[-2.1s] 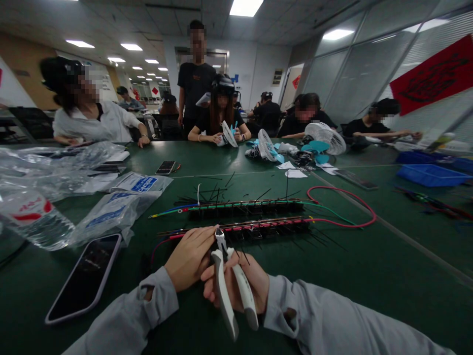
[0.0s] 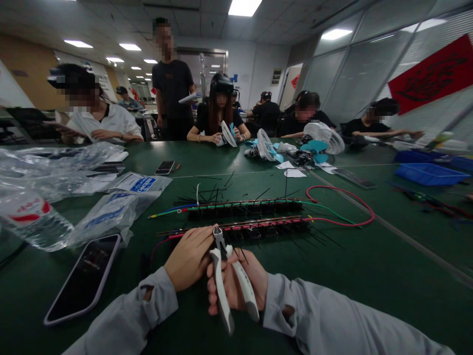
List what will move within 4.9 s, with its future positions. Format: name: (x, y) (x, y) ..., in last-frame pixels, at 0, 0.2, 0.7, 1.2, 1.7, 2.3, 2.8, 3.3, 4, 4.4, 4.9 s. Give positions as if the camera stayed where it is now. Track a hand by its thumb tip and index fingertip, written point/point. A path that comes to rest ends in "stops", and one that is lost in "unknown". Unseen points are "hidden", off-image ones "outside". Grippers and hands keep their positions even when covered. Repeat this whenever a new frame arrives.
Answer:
right hand: (229, 258)/(209, 271) (229, 255)/(215, 272) (225, 253)/(214, 272) (224, 256)/(212, 275) (227, 263)/(204, 280) (229, 263)/(203, 274) (228, 261)/(207, 272) (229, 263)/(203, 273) (230, 265)/(204, 276) (229, 264)/(205, 276) (228, 260)/(211, 270)

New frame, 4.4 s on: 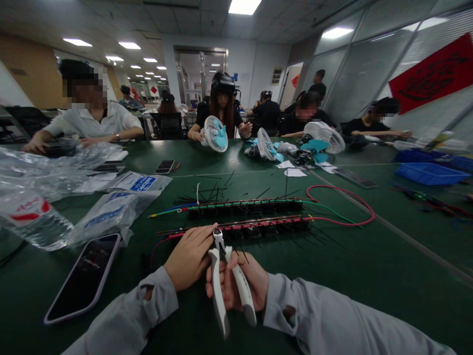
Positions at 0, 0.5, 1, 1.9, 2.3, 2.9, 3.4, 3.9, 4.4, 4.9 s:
white-handled cutting pliers: (226, 276) (229, 275) (233, 273) (232, 273) (229, 274) (227, 273) (233, 269) (233, 270) (231, 270) (230, 271)
right hand: (229, 264)/(205, 276) (228, 260)/(211, 270) (230, 255)/(219, 274) (227, 257)/(220, 275) (230, 259)/(211, 272) (232, 255)/(205, 267) (227, 252)/(219, 268) (227, 254)/(220, 268) (232, 264)/(216, 269) (233, 263)/(210, 267)

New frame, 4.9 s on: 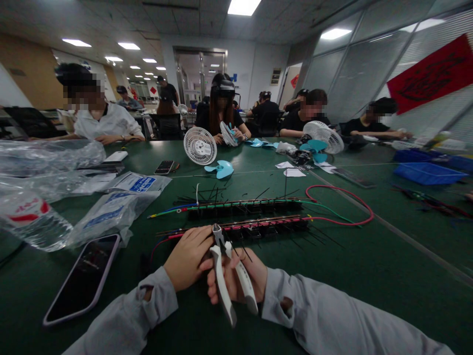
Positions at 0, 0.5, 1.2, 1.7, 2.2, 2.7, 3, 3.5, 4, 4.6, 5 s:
right hand: (232, 262)/(209, 266) (229, 260)/(208, 266) (230, 263)/(202, 275) (228, 260)/(205, 270) (229, 262)/(205, 269) (229, 262)/(207, 268) (229, 259)/(209, 267) (228, 254)/(213, 267) (227, 251)/(216, 268) (226, 252)/(218, 270) (228, 257)/(217, 272)

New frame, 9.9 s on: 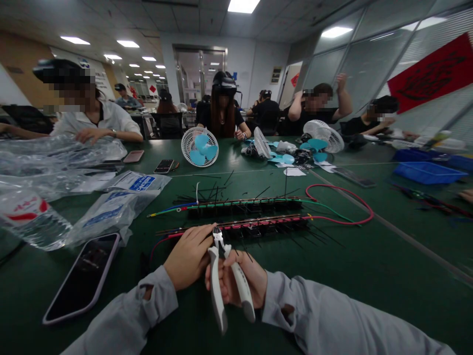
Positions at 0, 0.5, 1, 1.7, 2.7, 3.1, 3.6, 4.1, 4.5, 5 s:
left hand: (208, 250)/(220, 237) (208, 251)/(221, 237) (207, 249)/(221, 236) (205, 250)/(220, 236) (207, 250)/(219, 237) (208, 251)/(218, 243) stops

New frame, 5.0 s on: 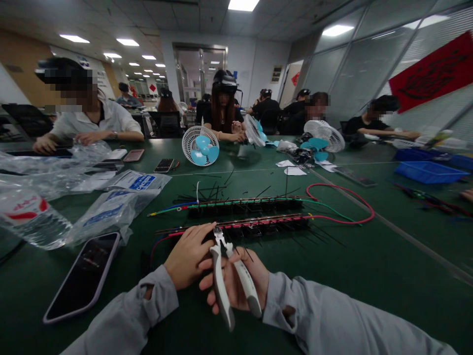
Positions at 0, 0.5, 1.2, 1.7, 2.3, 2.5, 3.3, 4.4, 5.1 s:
right hand: (231, 257)/(203, 267) (229, 264)/(205, 264) (228, 272)/(203, 271) (228, 268)/(206, 270) (229, 267)/(206, 265) (228, 266)/(207, 267) (228, 266)/(211, 268) (226, 267)/(212, 270) (229, 267)/(210, 269)

